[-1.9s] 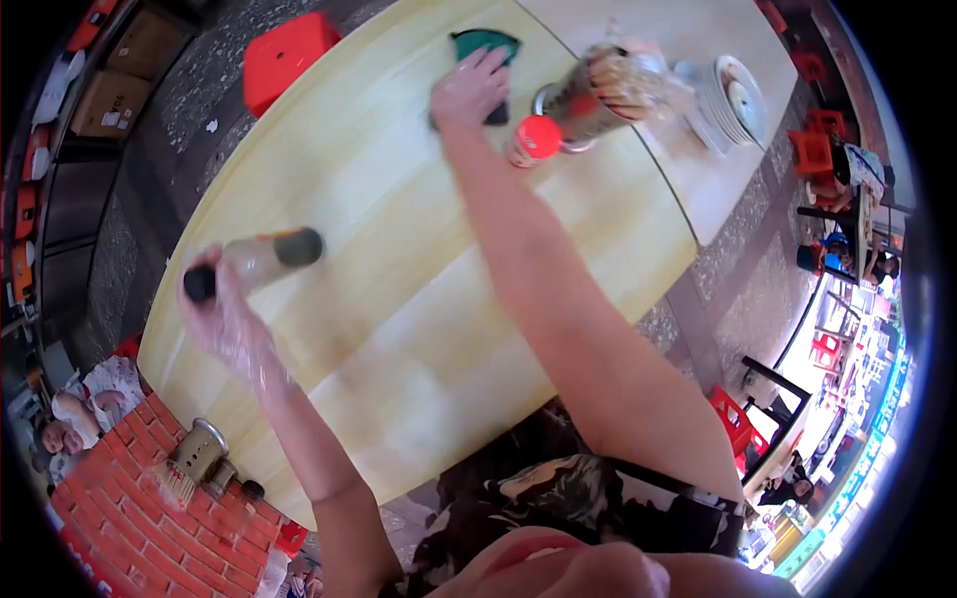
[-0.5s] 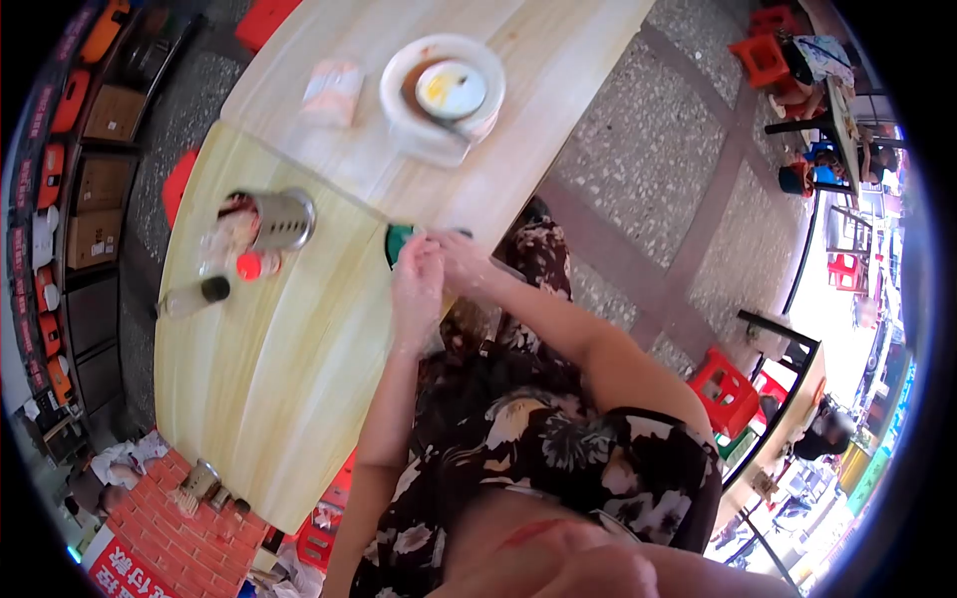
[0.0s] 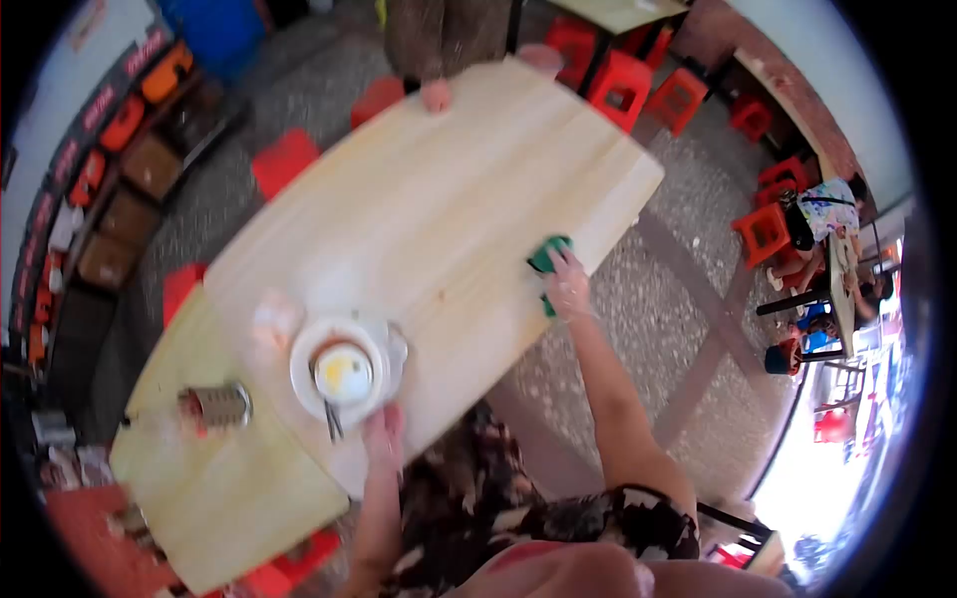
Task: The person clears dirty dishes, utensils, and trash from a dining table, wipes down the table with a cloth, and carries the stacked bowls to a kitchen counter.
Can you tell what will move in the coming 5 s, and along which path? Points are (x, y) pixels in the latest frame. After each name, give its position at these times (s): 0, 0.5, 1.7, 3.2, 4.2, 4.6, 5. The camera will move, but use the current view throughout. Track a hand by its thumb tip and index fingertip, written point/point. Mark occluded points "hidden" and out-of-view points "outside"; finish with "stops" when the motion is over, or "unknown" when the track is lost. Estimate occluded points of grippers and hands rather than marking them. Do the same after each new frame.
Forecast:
green and grey cleaning cloth: (550, 262) (417, 358) (355, 263) (284, 243) (244, 258) (512, 78) (512, 140)
stack of dirty white bowls and plates with spoons: (342, 371) (331, 368) (330, 401) stops
orange and white tissue pack: (274, 323) (274, 323) (274, 323) (258, 354) (273, 374) stops
white round plate: (384, 363) (376, 357) (355, 405) (355, 405) (355, 405) hidden hidden
left hand: (379, 406)/(377, 399) (341, 408)/(341, 404) (428, 437)/(436, 440) (267, 366)/(259, 364) (357, 285)/(326, 285) (350, 270)/(324, 279) (349, 264)/(328, 274)
right hand: (551, 279)/(550, 257) (433, 363)/(415, 355) (370, 274)/(358, 269) (299, 256)/(293, 250) (256, 271)/(247, 266) (504, 77)/(503, 68) (532, 151)/(526, 144)

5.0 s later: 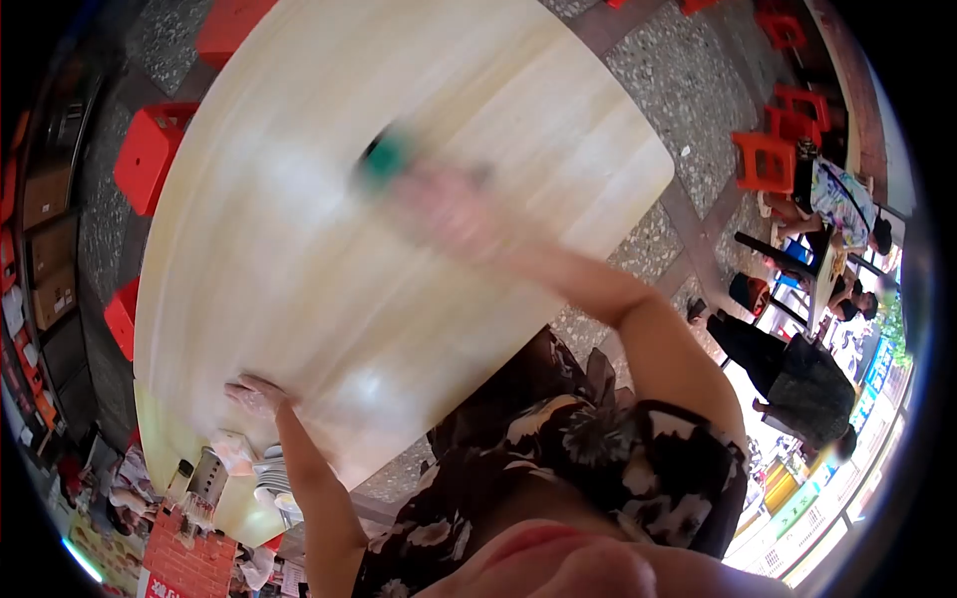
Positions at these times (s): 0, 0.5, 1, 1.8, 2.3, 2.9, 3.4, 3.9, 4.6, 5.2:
green and grey cleaning cloth: (392, 161) (638, 67) (706, 178) (496, 267) (359, 462) (368, 463) (483, 454) (690, 355) (792, 82) hidden
stack of dirty white bowls and plates with spoons: (275, 478) (275, 478) (275, 478) (297, 486) (297, 477) (305, 475) (417, 452) (685, 326) (770, 15) hidden
left hand: (239, 374)/(227, 382) (270, 391)/(243, 389) (388, 440)/(353, 422) (293, 494)/(291, 481) (285, 486)/(282, 469) (281, 471)/(283, 453) (354, 434)/(365, 416) (648, 294)/(666, 280) outside unknown
right hand: (432, 186)/(422, 165) (631, 91)/(635, 66) (712, 181)/(721, 164) (503, 288)/(499, 270) (346, 447)/(341, 440) (328, 453)/(332, 434) (456, 429)/(460, 411) (695, 305)/(683, 294) (780, 40)/(770, 44) unknown

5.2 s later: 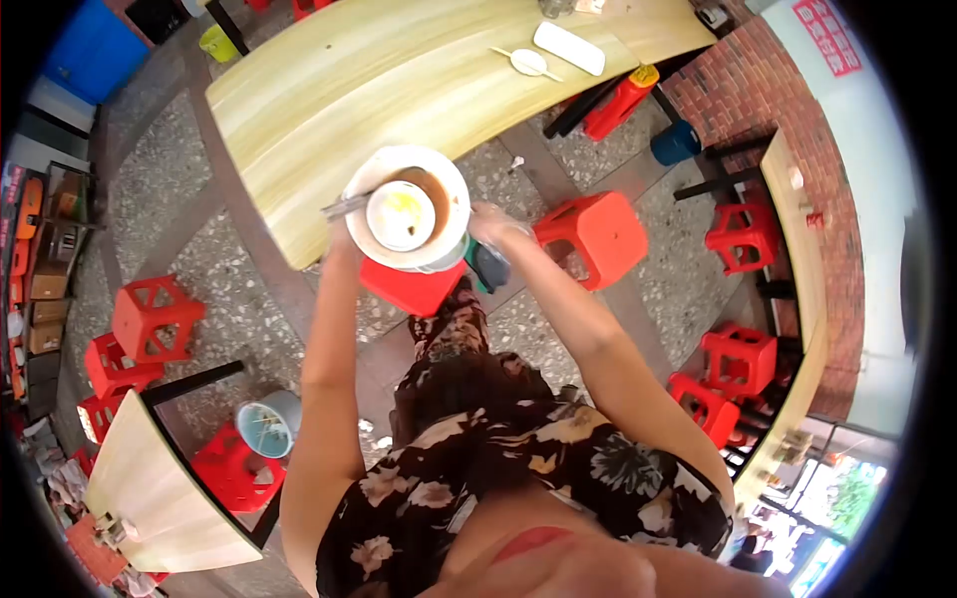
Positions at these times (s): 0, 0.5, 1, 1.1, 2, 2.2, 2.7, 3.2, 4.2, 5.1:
green and grey cleaning cloth: (487, 263) (468, 183) (623, 117) (613, 111) (556, 98) (557, 54) (563, 68) stops
stack of dirty white bowls and plates with spoons: (407, 208) (412, 115) (418, 102) (418, 102) (409, 126) (410, 128) (414, 135) (419, 132) (453, 96) (455, 81)
white rectangular plate: (570, 48) (570, 48) (567, 48) (563, 49) (441, 70) (441, 70) (441, 70) (441, 70) (441, 70) (415, 50)
small white bowl: (528, 61) (528, 61) (526, 53) (528, 53) (522, 54) (522, 54) (522, 54) (522, 54) (528, 64) (455, 69)
pair of wooden chopsticks: (526, 63) (526, 63) (526, 61) (529, 57) (331, 129) (344, 116) (347, 129) (345, 131) (337, 75) (388, 64)
left hand: (360, 186)/(376, 174) (346, 134)/(353, 136) (537, 55)/(540, 49) (536, 56)/(537, 49) (344, 107)/(347, 118) (357, 98)/(361, 107) (358, 109)/(362, 120) (354, 107)/(359, 116) (352, 53)/(348, 62) (402, 66)/(401, 68)
right hand: (461, 210)/(468, 208) (456, 125)/(458, 135) (607, 59)/(618, 79) (591, 61)/(595, 72) (519, 43)/(531, 54) (530, 46)/(536, 34) (455, 102)/(447, 112) (461, 77)/(445, 89) (533, 69)/(528, 79) (505, 46)/(484, 59)

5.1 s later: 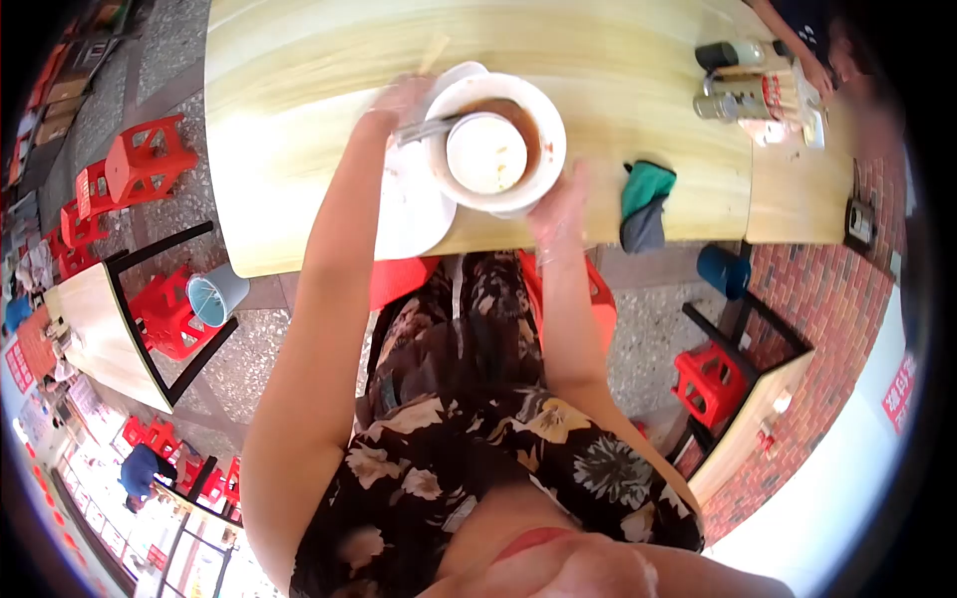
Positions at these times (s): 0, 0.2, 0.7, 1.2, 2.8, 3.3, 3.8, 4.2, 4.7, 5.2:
green and grey cleaning cloth: (644, 205) (644, 205) (644, 205) (649, 186) (634, 115) (639, 20) (214, 57) outside (189, 173) (608, 25)
stack of dirty white bowls and plates with spoons: (493, 144) (495, 142) (381, 214) (390, 216) stops
white rectangular plate: (461, 76) (459, 75) (425, 158) (325, 174) stops
small white bowl: (486, 152) (486, 153) (381, 231) stops
pair of wooden chopsticks: (425, 66) (430, 67) (315, 174) hidden (279, 298) (254, 169) (255, 168) (255, 173) (249, 187) (252, 177)
white round plate: (411, 202) (411, 202) (425, 164) stops
left hand: (432, 90)/(435, 86) (436, 89)/(433, 93) (335, 178)/(342, 172) (283, 201)/(278, 186) (294, 291)/(292, 293) (253, 176)/(240, 162) stops
right hand: (580, 159)/(546, 147) (571, 132)/(537, 114) (442, 194)/(448, 191) (649, 206)/(668, 188) (628, 145)/(628, 147) (609, 18)/(625, 6) (235, 29)/(232, 27) outside (184, 143)/(179, 146) outside

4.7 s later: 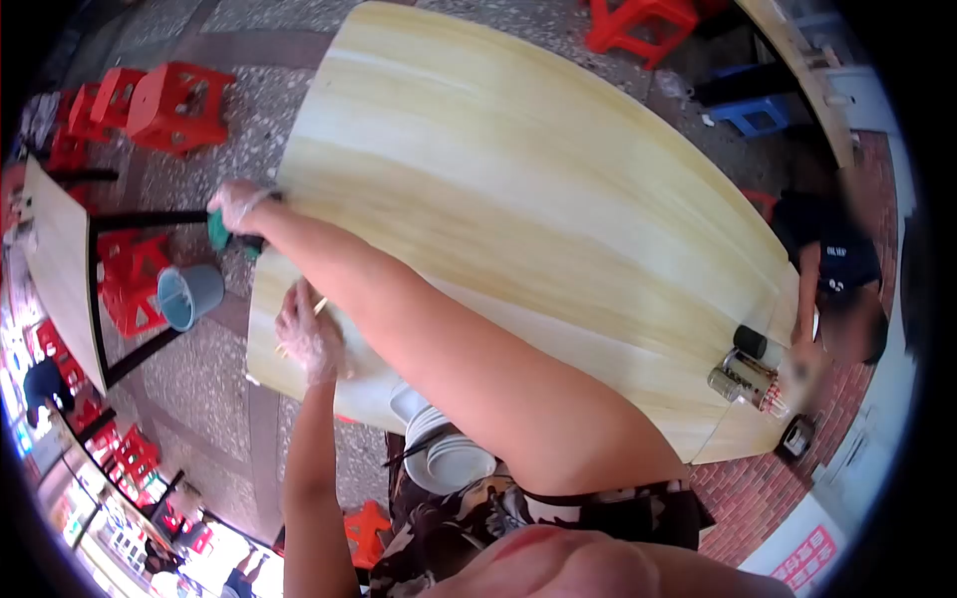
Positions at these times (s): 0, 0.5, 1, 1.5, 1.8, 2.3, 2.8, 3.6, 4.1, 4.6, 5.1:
green and grey cleaning cloth: (229, 227) (695, 301) (174, 311) (701, 298) (461, 256) (523, 439) (353, 379) (312, 334) (331, 204) outside outside
stack of dirty white bowls and plates with spoons: (446, 448) (446, 448) (446, 448) (446, 448) (446, 448) (479, 430) (454, 427) stops
white rectangular plate: (408, 402) (408, 402) (408, 402) (408, 402) (408, 402) (439, 370) (448, 371) (448, 371) (448, 371) hidden hidden
small white bowl: (459, 463) (459, 463) (459, 463) (459, 463) (459, 463) (475, 447) (466, 459) (466, 459) (466, 459) (466, 459) hidden
pair of wooden chopsticks: (309, 318) (318, 311) (318, 309) (318, 307) (317, 312) (281, 450) (236, 445) hidden hidden hidden hidden
white round plate: (493, 381) (493, 381) (493, 381) (493, 381) (493, 381) (447, 394) (440, 396) (440, 396) (440, 396) hidden hidden
left hand: (313, 306)/(302, 281) (316, 310)/(301, 281) (318, 314)/(308, 293) (318, 307)/(305, 279) (315, 317)/(306, 294) (283, 449)/(280, 436) (241, 450)/(243, 439) (238, 255)/(240, 231) (191, 83)/(206, 83) outside outside
right hand: (239, 197)/(230, 194) (694, 275)/(712, 262) (182, 282)/(157, 275) (686, 291)/(705, 283) (500, 284)/(475, 281) (502, 450)/(514, 438) (310, 412)/(324, 397) (267, 359)/(266, 329) (271, 201)/(298, 181) outside outside

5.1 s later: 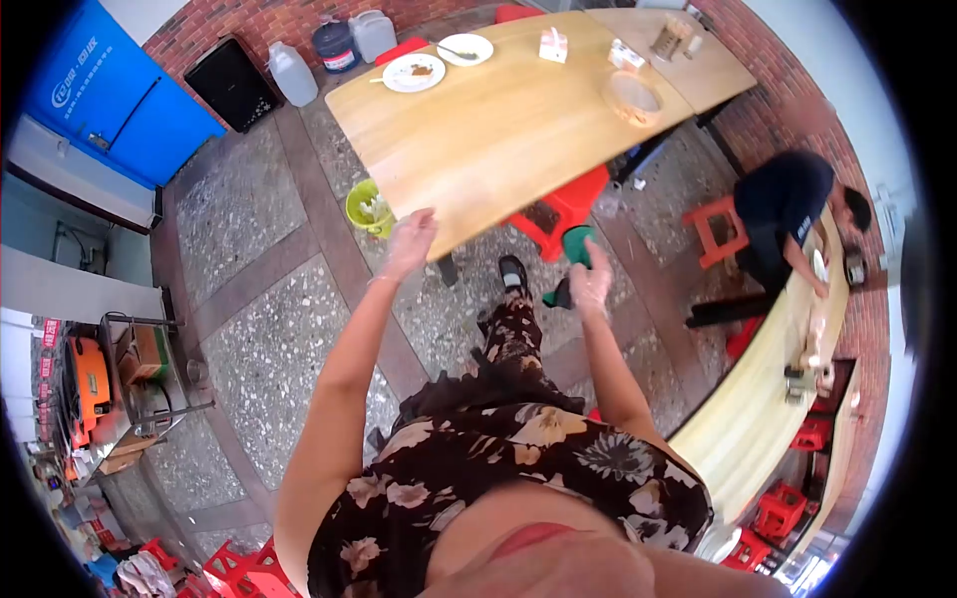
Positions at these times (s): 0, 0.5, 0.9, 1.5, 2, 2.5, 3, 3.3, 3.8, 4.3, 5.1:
green and grey cleaning cloth: (574, 257) (553, 122) stops
white round plate with food scraps: (414, 72) (414, 72) (407, 82) (328, 187) (381, 199) (309, 243) (426, 201) (429, 196) (436, 164) (417, 218) (417, 218)
pair of wooden chopsticks: (398, 76) (398, 76) (404, 90) (242, 249) (324, 330) (252, 210) (393, 122) hidden hidden hidden (500, 33)
shallow white bowl with metal spoon: (465, 49) (465, 49) (465, 49) (465, 49) (465, 49) (465, 49) (453, 66) (495, 72) (504, 106) stops
crumpled white tissue: (618, 43) (618, 43) (618, 43) (618, 43) (618, 43) (618, 43) (618, 43) (618, 43) (618, 43) (618, 43) (576, 41)
left hand: (431, 224)/(427, 214) (400, 81)/(399, 72) (390, 95)/(389, 93) (250, 252)/(253, 261) (323, 332)/(325, 335) (270, 218)/(273, 226) (407, 136)/(407, 147) (432, 129)/(428, 143) (470, 131)/(466, 131) (405, 155)/(397, 155) (523, 33)/(519, 41)
right hand: (578, 264)/(584, 240) (501, 92)/(501, 87) (423, 86)/(425, 91) (326, 176)/(329, 178) (361, 198)/(363, 190) (308, 178)/(310, 185) (462, 85)/(467, 89) (515, 86)/(511, 95) (526, 123)/(530, 129) (646, 58)/(653, 61) (540, 38)/(538, 37)

